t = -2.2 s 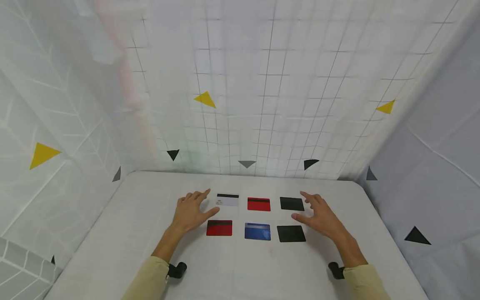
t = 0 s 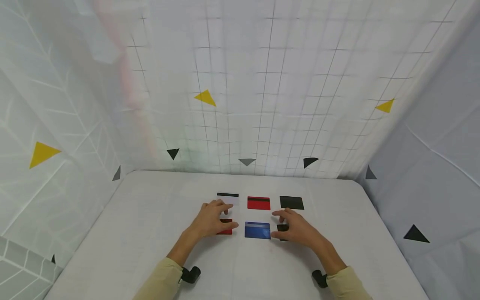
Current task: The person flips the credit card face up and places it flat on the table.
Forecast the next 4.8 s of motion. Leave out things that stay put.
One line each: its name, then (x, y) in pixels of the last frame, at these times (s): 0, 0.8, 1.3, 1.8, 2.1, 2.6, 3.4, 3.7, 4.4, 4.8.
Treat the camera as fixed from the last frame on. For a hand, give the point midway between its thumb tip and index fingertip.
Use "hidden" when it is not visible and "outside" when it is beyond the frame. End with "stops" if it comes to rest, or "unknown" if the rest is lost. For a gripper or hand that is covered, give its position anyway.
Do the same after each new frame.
left hand: (240, 216) (249, 225) (251, 228) stops

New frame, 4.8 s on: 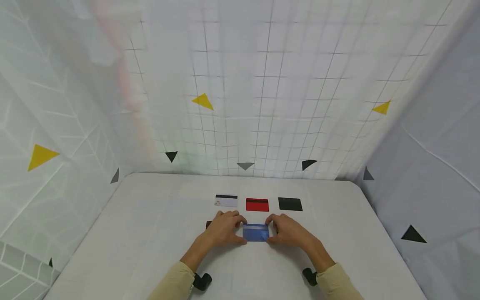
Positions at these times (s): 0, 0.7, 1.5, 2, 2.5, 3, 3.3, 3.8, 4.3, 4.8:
right hand: (271, 234) (271, 233) (270, 228) (268, 227) (265, 226) (263, 225) stops

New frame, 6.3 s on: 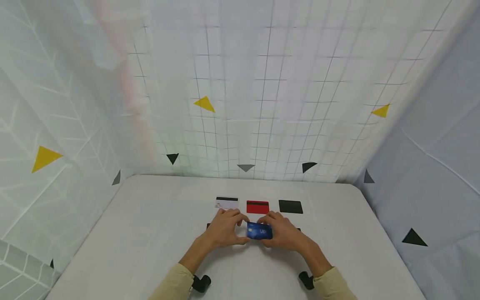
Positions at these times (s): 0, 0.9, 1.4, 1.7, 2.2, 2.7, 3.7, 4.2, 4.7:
blue VIP card: (259, 231) (256, 233) (256, 234) (256, 233) (255, 235) (256, 235) (250, 235) stops
left hand: (254, 232) (250, 233) (250, 234) (250, 234) (250, 235) (250, 235) (229, 230) (219, 231) (212, 232)
right hand: (264, 234) (268, 236) (269, 236) (269, 236) (269, 237) (269, 237) (247, 233) (238, 233) (235, 233)

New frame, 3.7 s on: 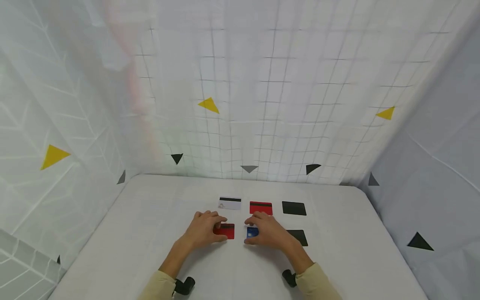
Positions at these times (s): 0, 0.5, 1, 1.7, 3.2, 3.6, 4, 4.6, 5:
red VIP card: (223, 231) (223, 231) (223, 231) (219, 232) (220, 234) (228, 229) (242, 227) (255, 225) (257, 226)
left hand: (232, 230) (221, 231) (215, 232) (216, 232) (218, 234) (226, 230) (241, 228) (250, 226) (251, 226)
right hand: (250, 234) (241, 234) (238, 234) (237, 234) (237, 236) (243, 232) (257, 228) (268, 226) (270, 227)

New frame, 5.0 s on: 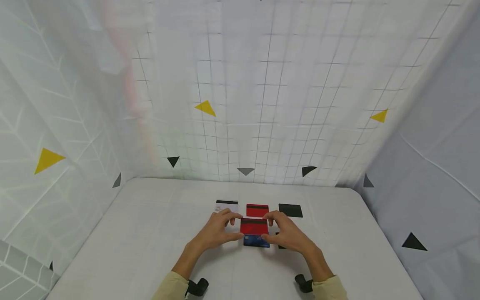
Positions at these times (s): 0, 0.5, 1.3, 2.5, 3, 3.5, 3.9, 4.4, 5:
red VIP card: (254, 227) (254, 225) (251, 225) (257, 223) (256, 225) (254, 226) (246, 225) (233, 227) (219, 231)
left hand: (248, 228) (250, 230) (252, 233) (252, 227) (253, 227) (252, 227) (243, 226) (228, 229) (215, 231)
right hand: (267, 228) (265, 226) (258, 223) (254, 224) (254, 226) (254, 228) (257, 228) (246, 229) (232, 234)

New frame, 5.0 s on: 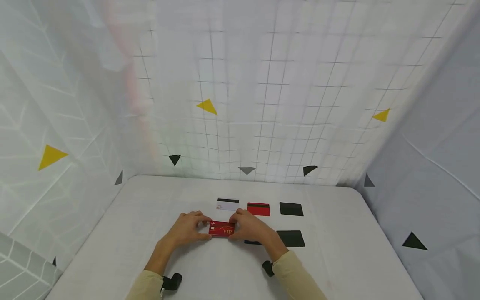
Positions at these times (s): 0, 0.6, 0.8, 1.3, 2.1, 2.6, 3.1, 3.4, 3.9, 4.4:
left hand: (216, 230) (216, 230) (216, 230) (216, 230) (248, 226) (274, 235) (284, 240) stops
right hand: (233, 232) (233, 232) (233, 232) (233, 232) (262, 225) (302, 232) (304, 239) stops

